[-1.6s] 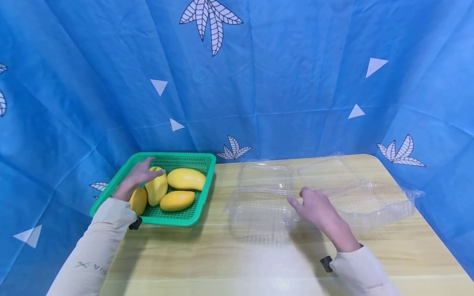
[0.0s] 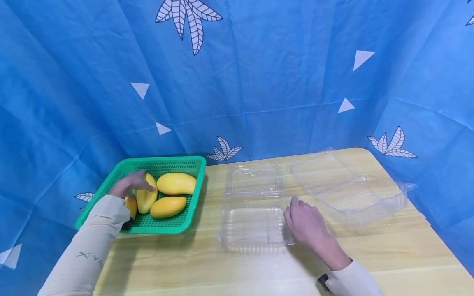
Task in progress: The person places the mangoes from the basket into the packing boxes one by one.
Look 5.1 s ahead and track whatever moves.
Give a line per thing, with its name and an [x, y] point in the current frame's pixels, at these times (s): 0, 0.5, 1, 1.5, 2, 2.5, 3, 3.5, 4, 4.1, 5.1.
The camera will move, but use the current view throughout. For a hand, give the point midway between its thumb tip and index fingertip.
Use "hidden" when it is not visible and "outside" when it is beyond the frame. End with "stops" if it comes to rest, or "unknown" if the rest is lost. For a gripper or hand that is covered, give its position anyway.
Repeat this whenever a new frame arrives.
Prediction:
large yellow mango: [147, 193] [146, 193] [145, 194] [146, 193] [145, 193] [142, 186] [140, 179] [140, 174] [136, 166] [135, 166] [124, 171]
clear plastic clamshell box: [256, 210] [253, 209] [254, 207] [254, 203] [253, 200] stops
left hand: [145, 181] [146, 183] [145, 183] [147, 182] [146, 182] [144, 177] [139, 170] [139, 163] [131, 155] [130, 156] [117, 165]
right hand: [288, 212] [286, 211] [286, 209] [284, 204] [283, 200] stops

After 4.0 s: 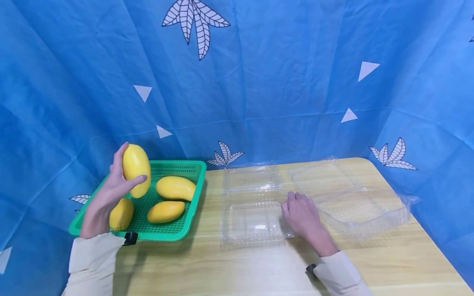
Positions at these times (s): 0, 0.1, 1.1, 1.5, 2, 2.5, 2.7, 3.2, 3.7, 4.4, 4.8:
large yellow mango: [137, 170] [137, 171] [126, 176] [126, 176] [129, 176] [131, 176] [135, 176] [151, 176] [160, 175] [174, 178] [186, 180]
left hand: [131, 159] [130, 159] [117, 169] [111, 164] [110, 162] [112, 160] [118, 159] [137, 160] [149, 159] [167, 163] [182, 165]

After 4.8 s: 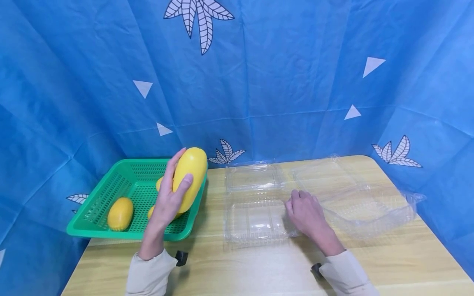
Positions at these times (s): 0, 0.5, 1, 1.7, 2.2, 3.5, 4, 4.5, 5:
large yellow mango: [189, 178] [201, 181] [215, 187] [231, 194] [243, 199] [260, 217] [261, 219] [262, 223] [261, 224]
left hand: [184, 163] [198, 167] [213, 172] [231, 182] [244, 192] [263, 216] stops

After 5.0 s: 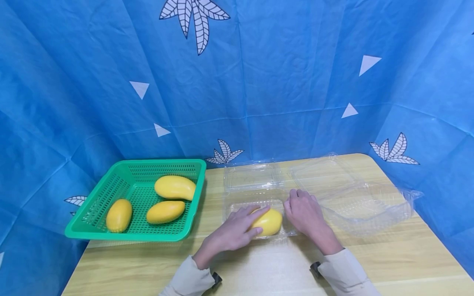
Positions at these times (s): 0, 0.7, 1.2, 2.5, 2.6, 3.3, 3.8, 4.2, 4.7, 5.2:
left hand: [263, 218] [261, 219] [261, 218] [242, 203] [232, 198] [186, 181] [173, 181] [172, 185] [172, 202] [172, 212]

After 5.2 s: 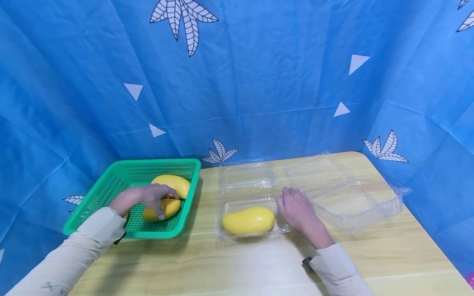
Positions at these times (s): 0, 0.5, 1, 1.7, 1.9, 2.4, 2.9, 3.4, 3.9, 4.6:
small orange-yellow mango: [161, 210] [159, 212] [161, 212] [160, 205] [159, 199] [158, 190] [164, 180] [169, 176] [172, 177] [173, 179]
left hand: [166, 210] [166, 215] [167, 214] [170, 204] [171, 198] [169, 184] [174, 170] [175, 163] [176, 164] [173, 165]

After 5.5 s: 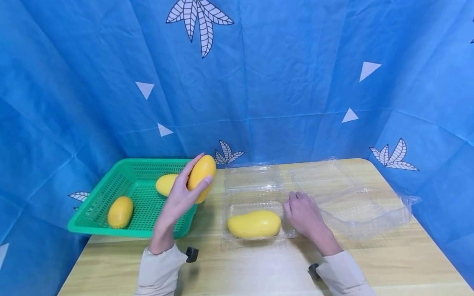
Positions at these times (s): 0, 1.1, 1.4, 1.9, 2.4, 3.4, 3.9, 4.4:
small orange-yellow mango: [201, 178] [214, 178] [216, 179] [227, 184] [236, 191] [247, 202] stops
left hand: [204, 166] [214, 164] [214, 163] [231, 178] [236, 187] [246, 199] stops

